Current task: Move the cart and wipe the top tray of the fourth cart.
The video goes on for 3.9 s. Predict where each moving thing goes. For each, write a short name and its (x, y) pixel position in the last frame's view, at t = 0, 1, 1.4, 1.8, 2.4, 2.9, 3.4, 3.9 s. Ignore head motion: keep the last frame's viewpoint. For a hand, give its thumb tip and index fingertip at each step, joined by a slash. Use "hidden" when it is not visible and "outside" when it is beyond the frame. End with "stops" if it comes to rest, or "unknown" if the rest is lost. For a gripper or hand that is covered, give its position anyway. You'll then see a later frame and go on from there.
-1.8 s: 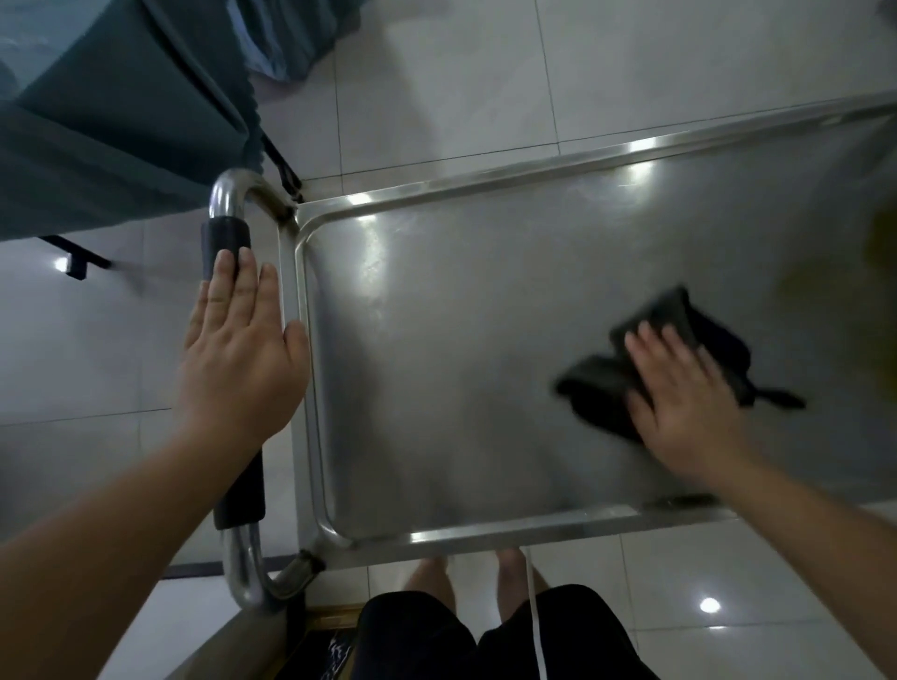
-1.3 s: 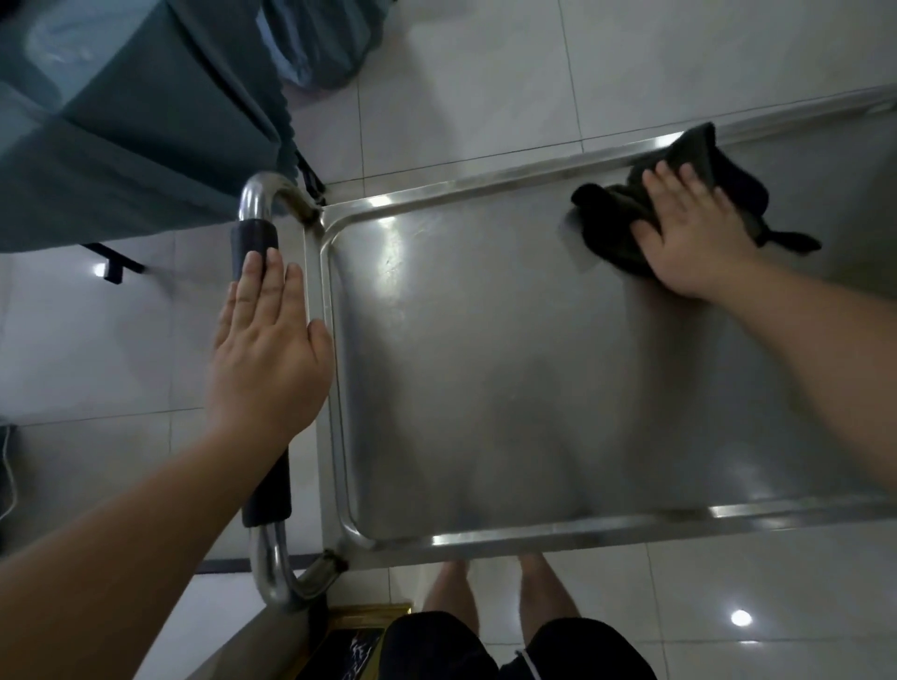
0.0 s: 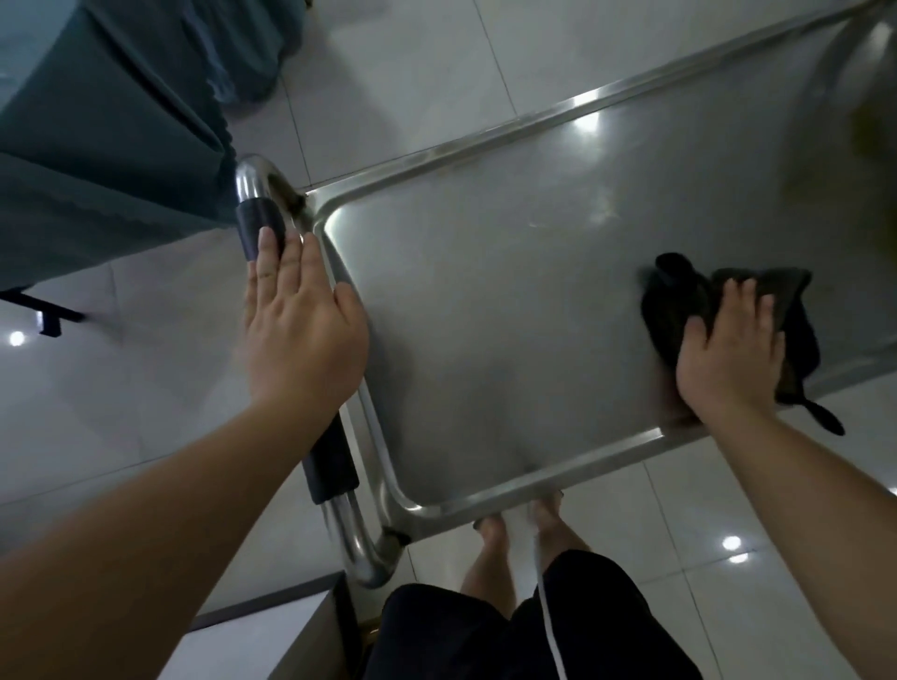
dark cleaning cloth: (732, 331) (670, 251) (400, 352) (666, 166) (367, 267) (593, 108) (354, 270) (569, 200)
right hand: (698, 320)/(734, 288) (633, 245)/(668, 214) (351, 416)/(339, 377) (637, 173)/(656, 136) (350, 332)/(313, 292) (555, 106)/(585, 73) (329, 345)/(304, 286) (541, 218)/(538, 180)

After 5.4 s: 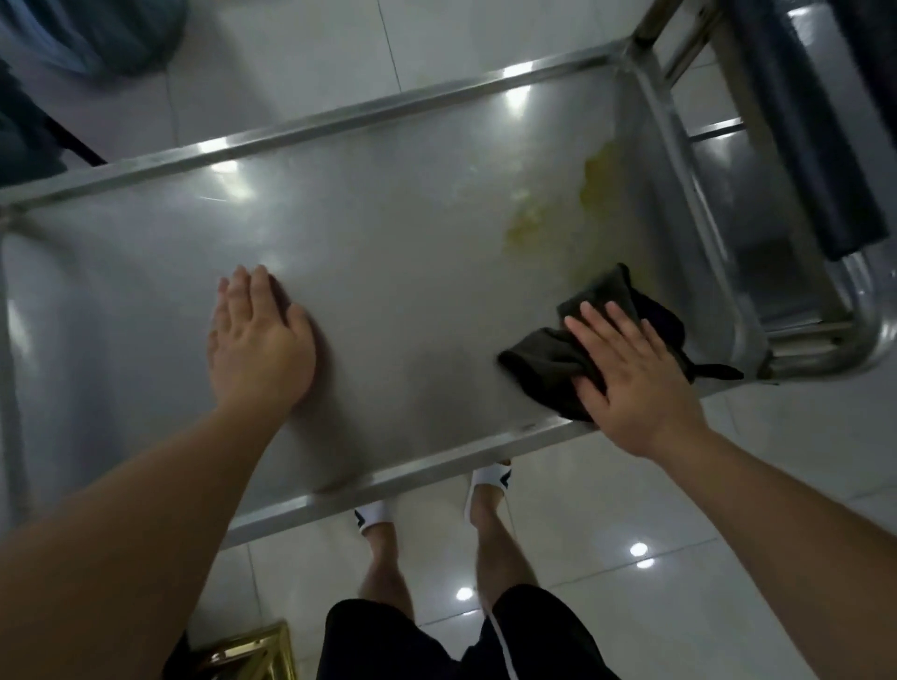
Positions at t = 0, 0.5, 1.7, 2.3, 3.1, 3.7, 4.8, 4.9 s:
dark cleaning cloth: (600, 348) (516, 357) (418, 215) (412, 239) (531, 116) (403, 110) (609, 187) (572, 118)
right hand: (578, 374)/(573, 321) (480, 382)/(495, 328) (421, 253)/(391, 206) (383, 273)/(392, 225) (500, 116)/(528, 76) (391, 131)/(377, 83) (587, 205)/(590, 161) (547, 128)/(557, 84)

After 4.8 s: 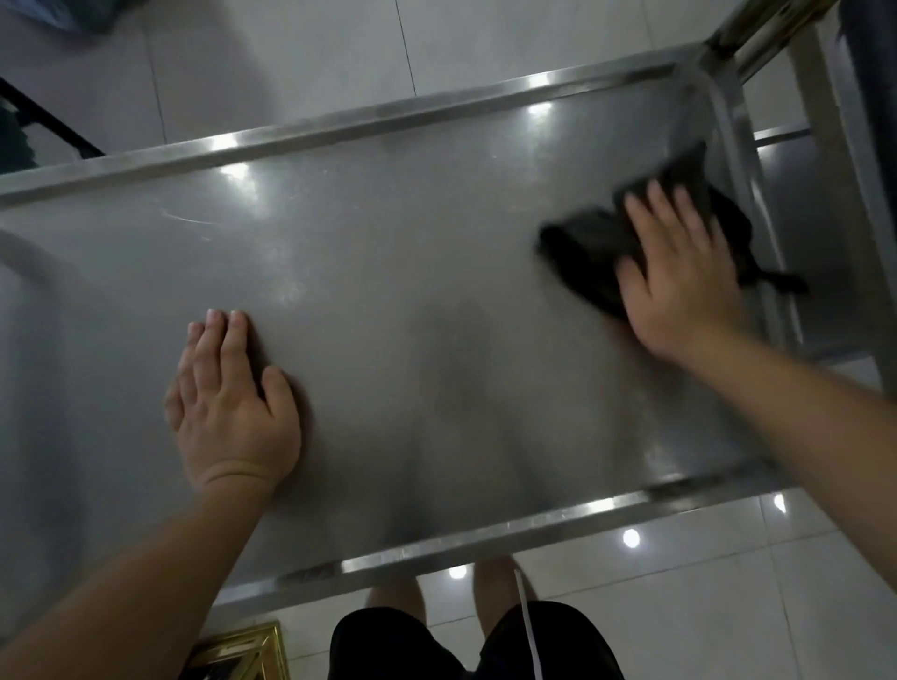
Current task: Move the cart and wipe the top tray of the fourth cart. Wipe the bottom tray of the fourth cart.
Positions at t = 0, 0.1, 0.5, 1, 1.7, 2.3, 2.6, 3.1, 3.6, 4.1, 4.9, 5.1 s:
dark cleaning cloth: (652, 241) (613, 149) (592, 279) (500, 269) (428, 520) (314, 181) (370, 435) (361, 569) outside outside (209, 679) (225, 607)
left hand: (266, 371)/(226, 315) (267, 370)/(226, 315) (267, 368)/(228, 314) (267, 370)/(225, 315) (267, 372)/(224, 317) (267, 372)/(226, 316) (265, 369)/(227, 312) (252, 425)/(240, 361) outside/(235, 679) outside outside/(118, 671) (143, 646)/(135, 610)
right hand: (622, 263)/(630, 204) (580, 162)/(596, 104) (568, 312)/(574, 247) (475, 302)/(472, 238) (410, 564)/(399, 493) (282, 208)/(293, 146) (336, 483)/(339, 420) (332, 588)/(361, 571) outside outside (202, 663)/(228, 671) (217, 599)/(249, 585)

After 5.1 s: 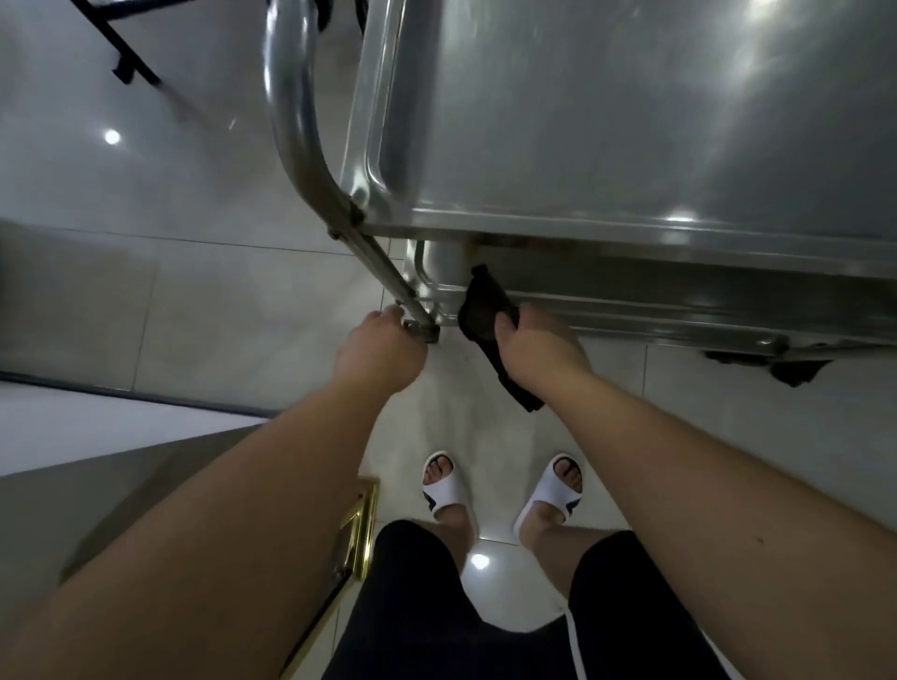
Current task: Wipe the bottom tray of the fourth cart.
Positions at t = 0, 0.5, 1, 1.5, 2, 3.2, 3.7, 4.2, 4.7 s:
dark cleaning cloth: (495, 331) (439, 245) (443, 261) (654, 262) (444, 228) (564, 169) (448, 238) (558, 267) (584, 267)
left hand: (415, 334)/(400, 313) (399, 253)/(385, 251) (386, 251)/(390, 267) (389, 252)/(385, 266) (392, 252)/(391, 270) (391, 253)/(388, 270) (392, 253)/(392, 269) (390, 253)/(393, 262) (504, 330)/(498, 311)
right hand: (504, 309)/(515, 325) (447, 231)/(456, 221) (416, 279)/(409, 250) (649, 264)/(671, 238) (417, 233)/(409, 204) (541, 175)/(556, 147) (410, 259)/(394, 238) (540, 276)/(533, 244) (555, 270)/(560, 240)

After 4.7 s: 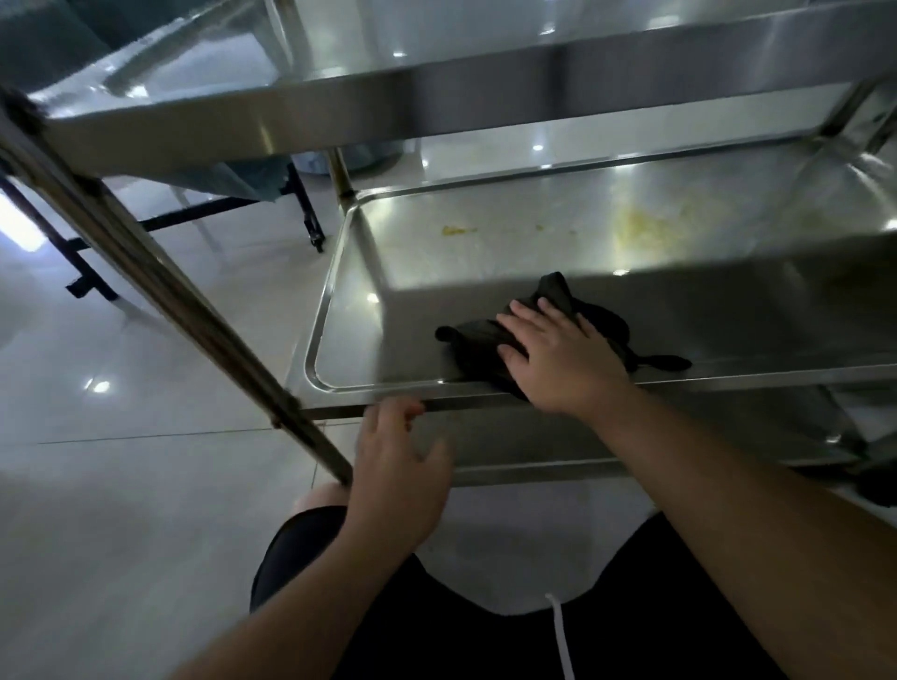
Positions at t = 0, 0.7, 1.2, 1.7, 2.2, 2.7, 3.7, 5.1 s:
dark cleaning cloth: (540, 334) (656, 327) outside (629, 297) outside (604, 260) (872, 291) (435, 330)
left hand: (441, 436)/(425, 405) (572, 305)/(559, 296) (575, 320)/(550, 291) (576, 321)/(556, 287) (586, 322)/(553, 290) (584, 323)/(555, 288) (586, 327)/(554, 289) (369, 340)/(360, 313)
right hand: (500, 340)/(500, 311) (615, 340)/(600, 309) outside (605, 307)/(585, 280) (894, 228)/outside (590, 263)/(581, 240) (857, 287)/(861, 267) (406, 344)/(399, 311)

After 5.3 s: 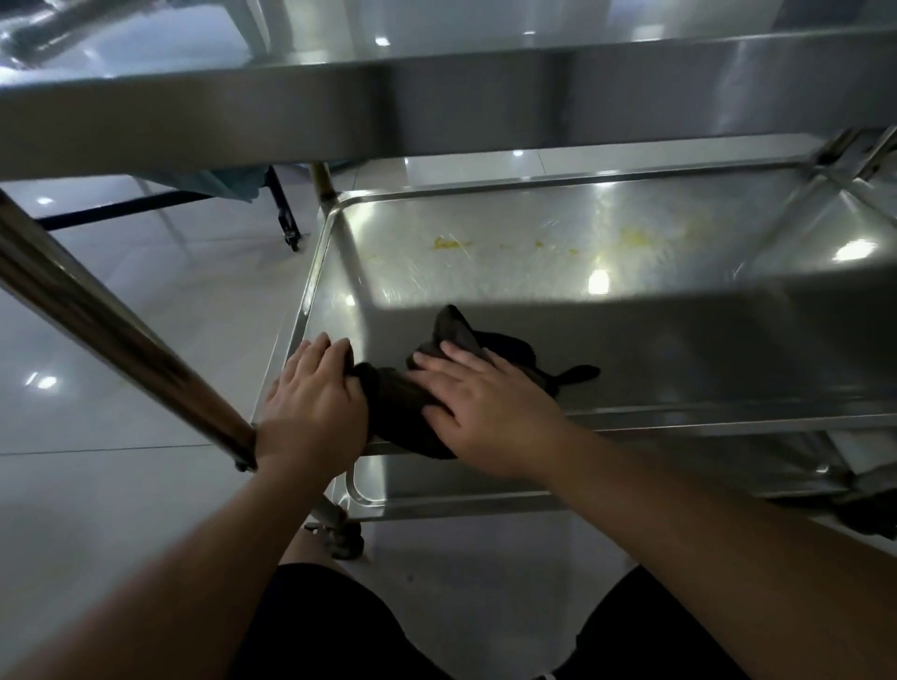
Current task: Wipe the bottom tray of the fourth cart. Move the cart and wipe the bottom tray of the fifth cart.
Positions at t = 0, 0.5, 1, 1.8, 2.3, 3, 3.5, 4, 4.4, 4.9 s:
dark cleaning cloth: (446, 381) (530, 379) (507, 441) hidden hidden outside outside outside outside outside
left hand: (349, 370)/(343, 335) (360, 368)/(340, 331) (348, 427)/(345, 409) unknown
right hand: (425, 401)/(405, 362) (498, 398)/(504, 367) (496, 450)/(529, 454) unknown

